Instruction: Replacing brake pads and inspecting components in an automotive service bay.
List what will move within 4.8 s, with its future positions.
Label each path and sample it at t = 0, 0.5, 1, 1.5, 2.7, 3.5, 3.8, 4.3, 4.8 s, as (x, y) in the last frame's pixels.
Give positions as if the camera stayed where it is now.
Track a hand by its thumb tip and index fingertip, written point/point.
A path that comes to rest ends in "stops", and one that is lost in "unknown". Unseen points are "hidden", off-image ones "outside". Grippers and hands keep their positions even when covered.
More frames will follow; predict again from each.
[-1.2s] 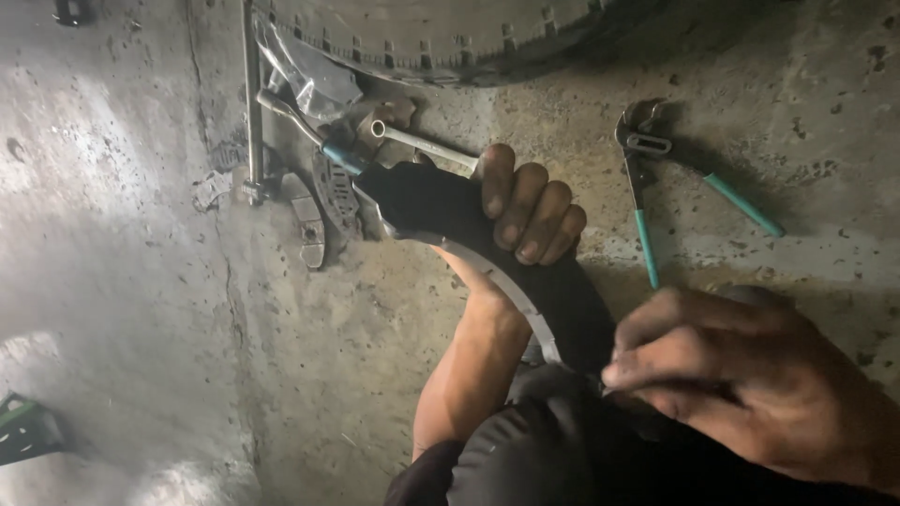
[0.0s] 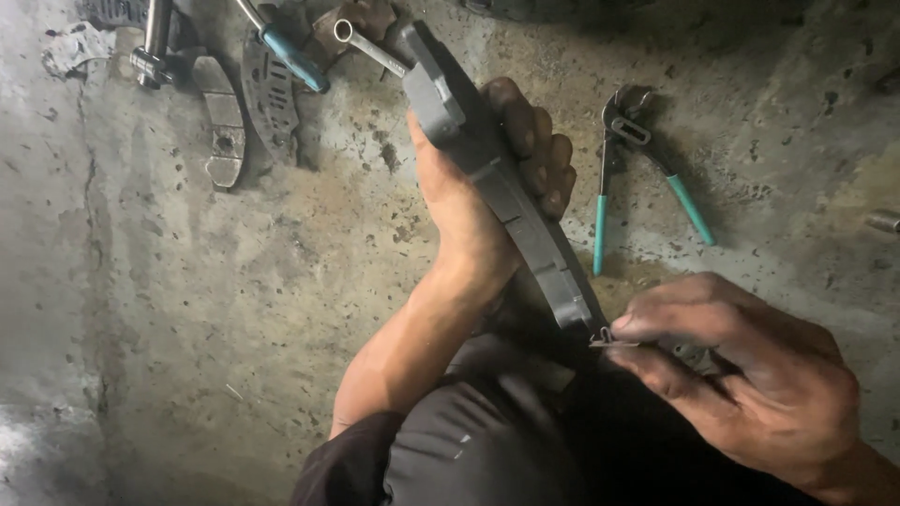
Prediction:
curved dark gray brake pad: (503, 183) (525, 178) (589, 202) (602, 184) (618, 185) (621, 203) (635, 213) (641, 201) (632, 202)
small metal spring clip: (610, 340) (618, 340) (611, 352) (604, 338) (621, 342) (626, 352) (621, 349) (632, 353) (631, 352)
left hand: (413, 95)/(514, 156) (414, 92)/(525, 126) (477, 117)/(606, 150) (545, 96)/(602, 169) (534, 92)/(620, 149) (562, 108)/(625, 161) (583, 110)/(636, 175) (582, 106)/(661, 133) (571, 113)/(671, 123)
right hand: (621, 362)/(631, 317) (629, 360)/(640, 308) (630, 373)/(629, 337) (618, 360)/(626, 338) (642, 362)/(647, 337) (621, 361)/(639, 326) (615, 370)/(630, 342) (629, 374)/(649, 348) (631, 367)/(652, 350)

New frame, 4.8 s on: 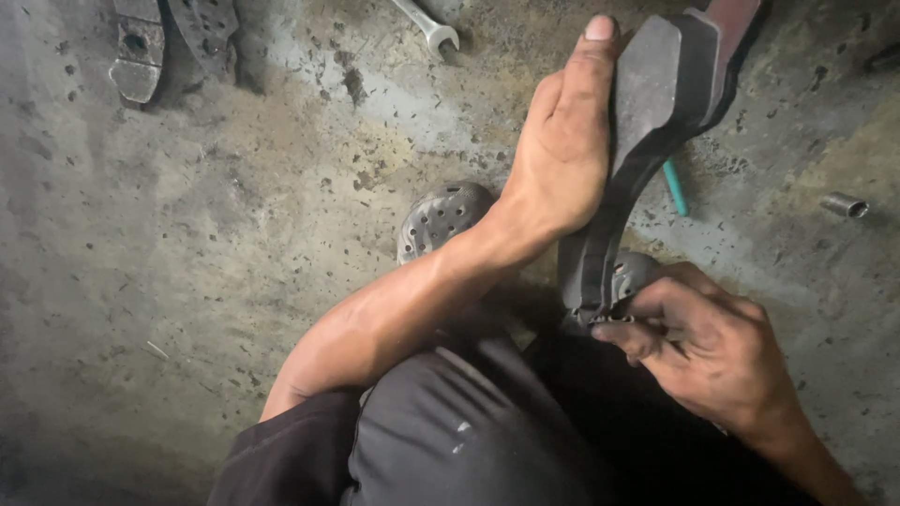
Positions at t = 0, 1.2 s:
curved dark gray brake pad: (641, 157) (513, 38)
small metal spring clip: (607, 319) (579, 146)
left hand: (594, 39)/(693, 70) (574, 140)/(575, 130)
right hand: (606, 334)/(629, 318) (589, 189)/(593, 142)

